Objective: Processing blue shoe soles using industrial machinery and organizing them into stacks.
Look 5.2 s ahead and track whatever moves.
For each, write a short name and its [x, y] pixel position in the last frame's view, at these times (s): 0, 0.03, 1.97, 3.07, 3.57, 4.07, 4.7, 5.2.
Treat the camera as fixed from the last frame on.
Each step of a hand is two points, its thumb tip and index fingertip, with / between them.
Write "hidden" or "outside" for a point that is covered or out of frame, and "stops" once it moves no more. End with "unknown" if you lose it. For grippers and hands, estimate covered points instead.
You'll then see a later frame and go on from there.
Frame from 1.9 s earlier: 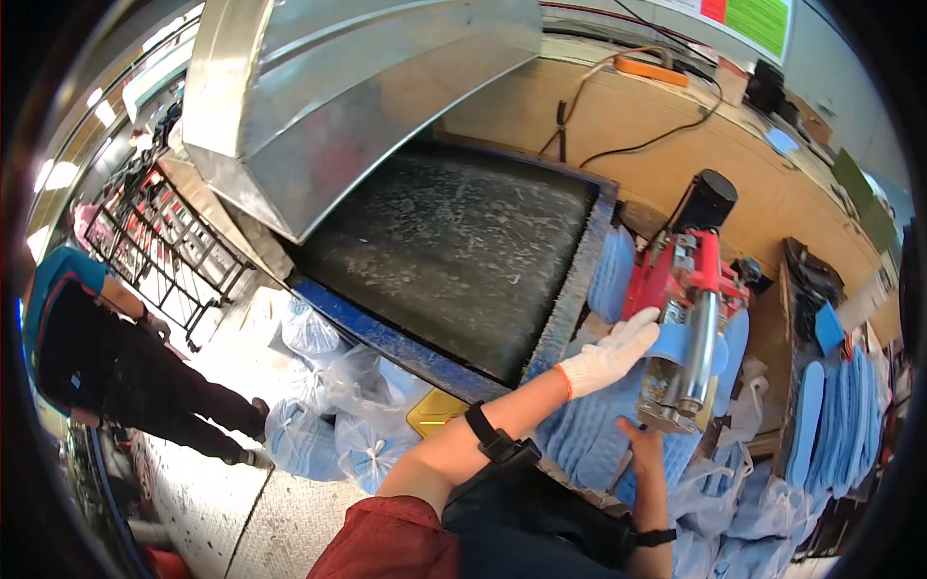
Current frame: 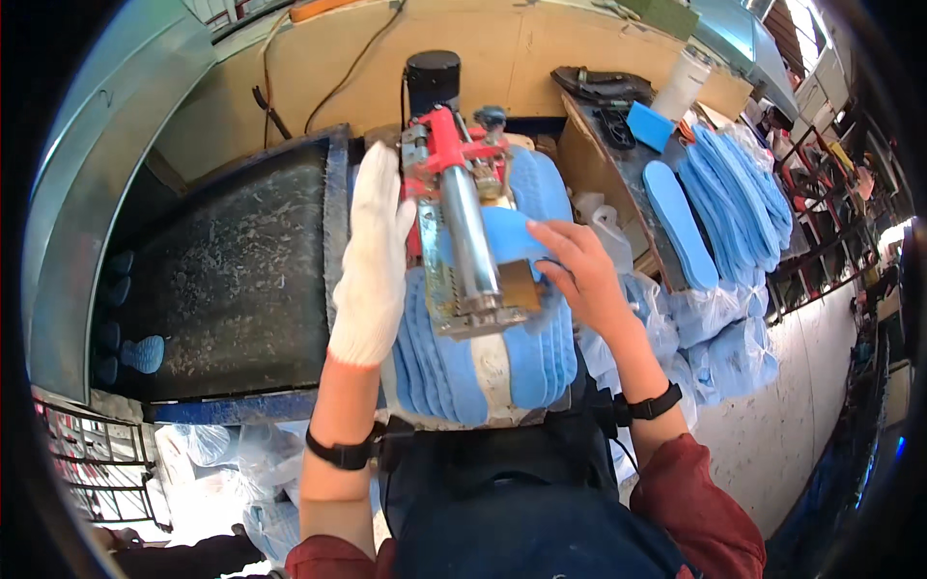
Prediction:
blue shoe sole: [507, 236] [493, 240] [177, 299] [142, 302] stops
blue shoe sole: hidden hidden hidden [507, 243] [443, 260] [311, 348] [165, 265] [152, 265]
blue shoe sole: hidden hidden hidden hidden hidden hidden [469, 327] [543, 349]
left hand: [336, 202]/[366, 158] [352, 193]/[378, 148] [149, 291]/[163, 293] [360, 208]/[381, 172] [407, 323]/[409, 254] [249, 327]/[333, 309] [141, 260]/[150, 259] [167, 312]/[177, 289]
right hand: [564, 254]/[548, 225] [563, 262]/[552, 232] [580, 341]/[580, 313] [585, 291]/[586, 278] [495, 341]/[499, 331] [502, 343]/[513, 315] [519, 346]/[521, 341] [563, 329]/[564, 300]

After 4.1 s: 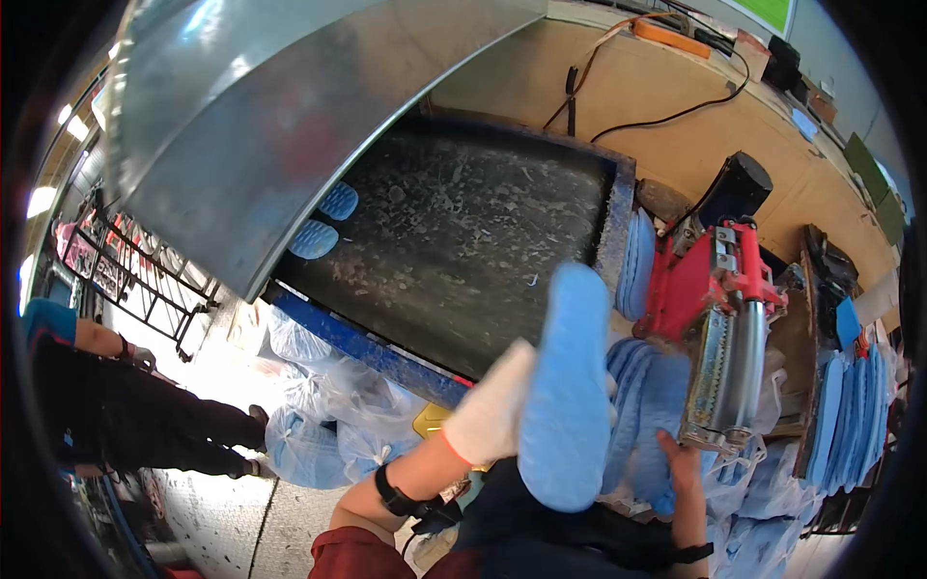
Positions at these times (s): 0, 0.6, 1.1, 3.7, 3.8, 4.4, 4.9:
blue shoe sole: [566, 388] [363, 165] [371, 167] stops
blue shoe sole: hidden [659, 435] [680, 474] [405, 138] stops
blue shoe sole: hidden hidden hidden [673, 478] [675, 475] [727, 365] [710, 365]
left hand: [524, 335]/[599, 359] [339, 146]/[348, 150] [395, 238]/[409, 215] [413, 197]/[462, 198] [419, 219]/[471, 218] [745, 322]/[731, 279] [691, 317]/[681, 278]
right hand: [653, 442]/[670, 421] [661, 451]/[661, 445] [705, 459]/[718, 434] [696, 448]/[697, 437] [701, 447]/[704, 434] [757, 412]/[772, 385] [688, 439]/[697, 426]

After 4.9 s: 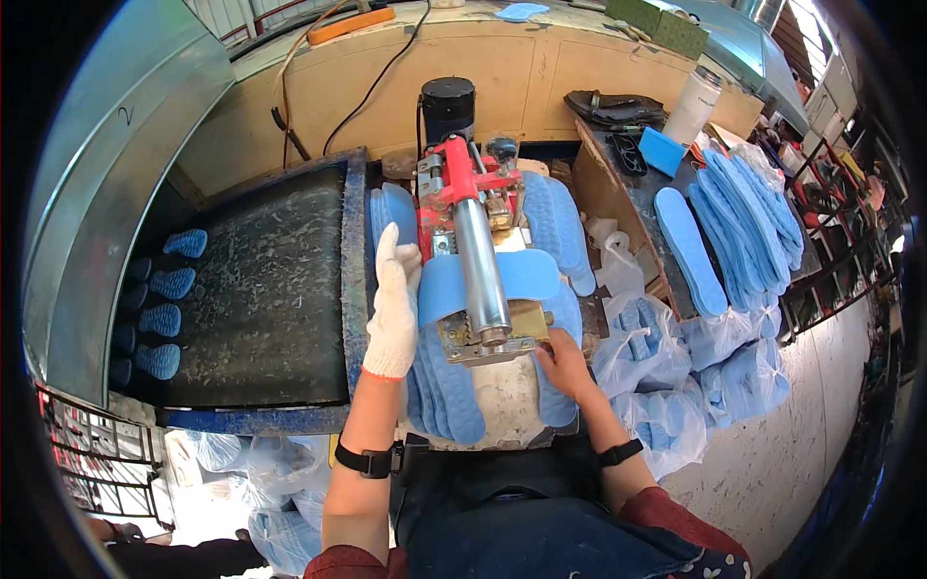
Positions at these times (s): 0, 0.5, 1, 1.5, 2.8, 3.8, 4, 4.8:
blue shoe sole: [478, 279] [417, 316] [262, 357] [233, 345] [225, 352] stops
blue shoe sole: [459, 384] [459, 384] [474, 359] [527, 370] [473, 278] [239, 297] [229, 302] [227, 305]
blue shoe sole: hidden hidden hidden hidden hidden [578, 391] [577, 391] [530, 256]
left hand: [384, 258]/[391, 228] [381, 311]/[422, 300] [216, 360]/[230, 340] [181, 357]/[191, 354] [407, 272]/[403, 242] [216, 291]/[211, 297] [198, 293]/[211, 303] [376, 270]/[379, 219]
right hand: [541, 348]/[543, 332] [524, 351]/[524, 337] [479, 363]/[498, 322] [540, 331]/[544, 311] [542, 349]/[546, 323] [553, 346]/[558, 326] [553, 354]/[557, 332] [571, 276]/[557, 246]

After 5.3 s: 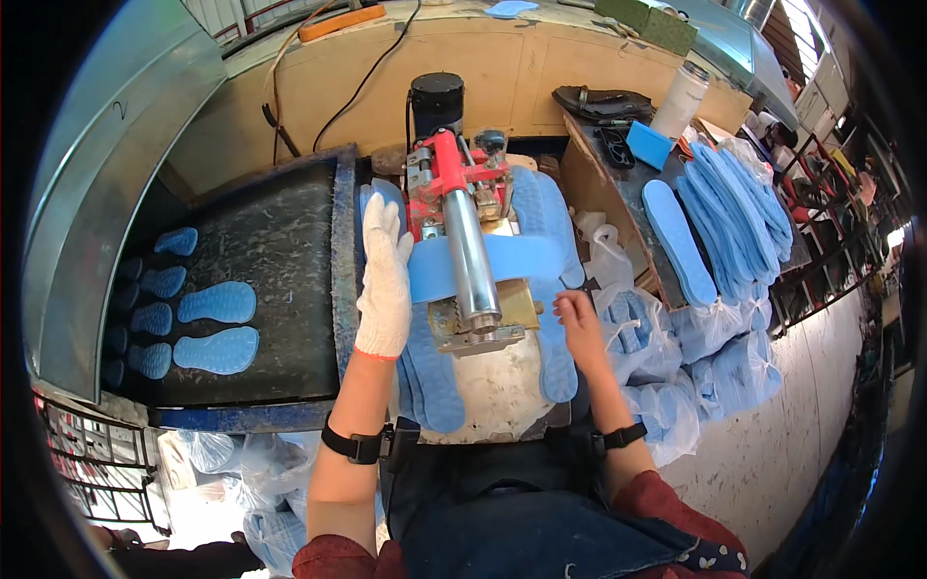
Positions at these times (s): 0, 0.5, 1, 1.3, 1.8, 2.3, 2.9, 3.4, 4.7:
blue shoe sole: [485, 262] [411, 289] [299, 319] [242, 243] [236, 253] stops
blue shoe sole: [437, 369] [437, 369] [438, 359] [446, 351] [522, 372] [522, 239] [482, 245] [419, 305] [244, 213]
blue shoe sole: hidden hidden hidden hidden hidden [565, 340] [565, 340] hidden [566, 377]
left hand: [364, 234]/[371, 205] [368, 285]/[405, 272] [257, 298]/[284, 281] [234, 237]/[214, 248] [185, 245]/[191, 237] [318, 260]/[347, 224] [372, 226]/[375, 206] [392, 307]/[418, 291] [227, 230]/[225, 218]
right hand: [563, 303]/[559, 298] [544, 323]/[543, 313] [462, 353]/[466, 316] [464, 354]/[480, 318] [547, 320]/[546, 300] [545, 263]/[528, 243] [547, 295]/[550, 272] [547, 337]/[549, 315] [558, 341]/[570, 308]

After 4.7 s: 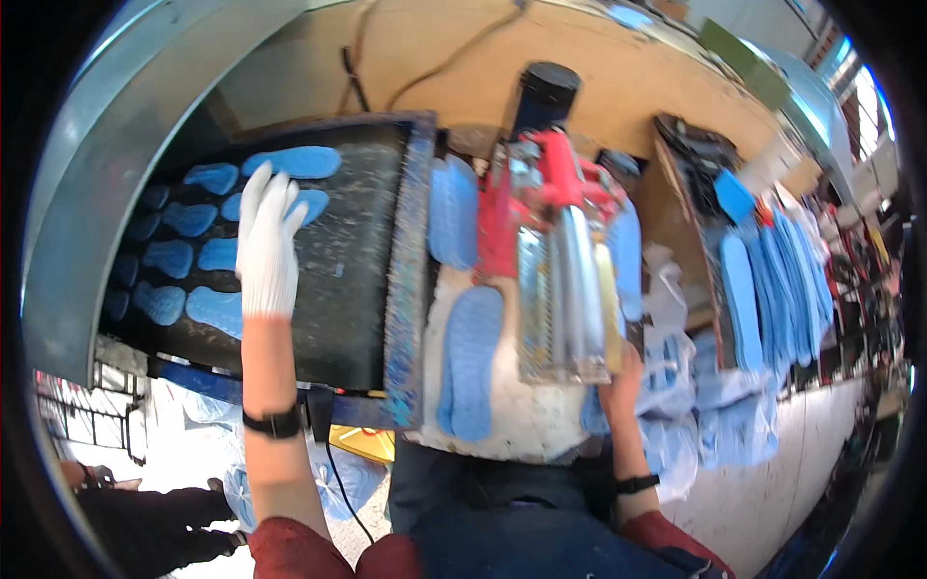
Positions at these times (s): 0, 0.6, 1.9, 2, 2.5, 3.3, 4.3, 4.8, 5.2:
blue shoe sole: [597, 405] [631, 280] [485, 328] [478, 366] [355, 322] [361, 331] stops
blue shoe sole: [474, 362] [474, 362] hidden hidden [487, 361] [610, 278] [489, 318] [399, 295] [345, 256]
left hand: [268, 191]/[266, 173] [377, 364]/[360, 306] [456, 313]/[485, 301] [438, 339]/[481, 333] [310, 312]/[341, 293] [351, 344]/[389, 279] [452, 301]/[480, 284] [324, 278]/[373, 260] [316, 256]/[310, 253]
right hand: [597, 367]/[617, 337] [650, 318]/[656, 294] [559, 359]/[557, 350] [515, 361]/[518, 345] [483, 370]/[504, 332] [647, 303]/[641, 277] [592, 366]/[607, 341] [596, 366]/[613, 341] [591, 368]/[606, 342]

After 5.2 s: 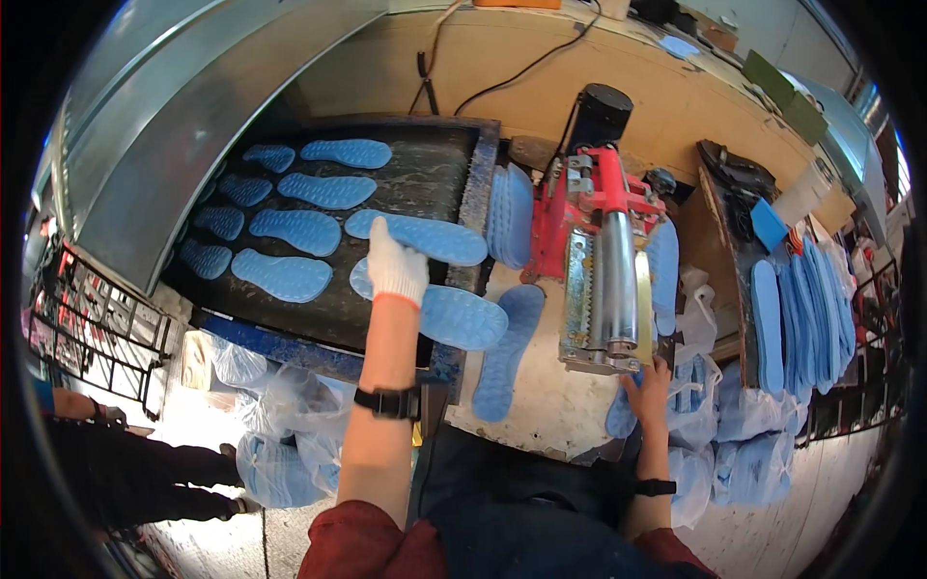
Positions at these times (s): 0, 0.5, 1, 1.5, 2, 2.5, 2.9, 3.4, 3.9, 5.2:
blue shoe sole: [416, 236] [375, 229] stops
blue shoe sole: [624, 402] [624, 402] [624, 402] [624, 402] [624, 402] [624, 402] [631, 371] [677, 287] [650, 291] [406, 184]
blue shoe sole: [505, 352] [505, 352] [505, 352] [505, 352] [505, 352] [505, 352] [505, 352] [505, 352] [505, 352] [533, 350]
left hand: [394, 227]/[386, 225] [497, 336]/[528, 281] [456, 309]/[482, 260] [471, 320]/[470, 278] [458, 312]/[458, 267] [437, 328]/[436, 279] [454, 330]/[442, 286] [460, 317]/[442, 262] [561, 211]/[563, 186] [390, 167]/[391, 165]
right hand: [625, 379]/[642, 356] [613, 375]/[635, 352] [612, 377]/[635, 353] [620, 269]/[614, 271] [595, 246]/[594, 255] [601, 271]/[592, 279] [625, 366]/[651, 354] [688, 326]/[692, 298] [684, 347]/[684, 336] [545, 346]/[552, 332]

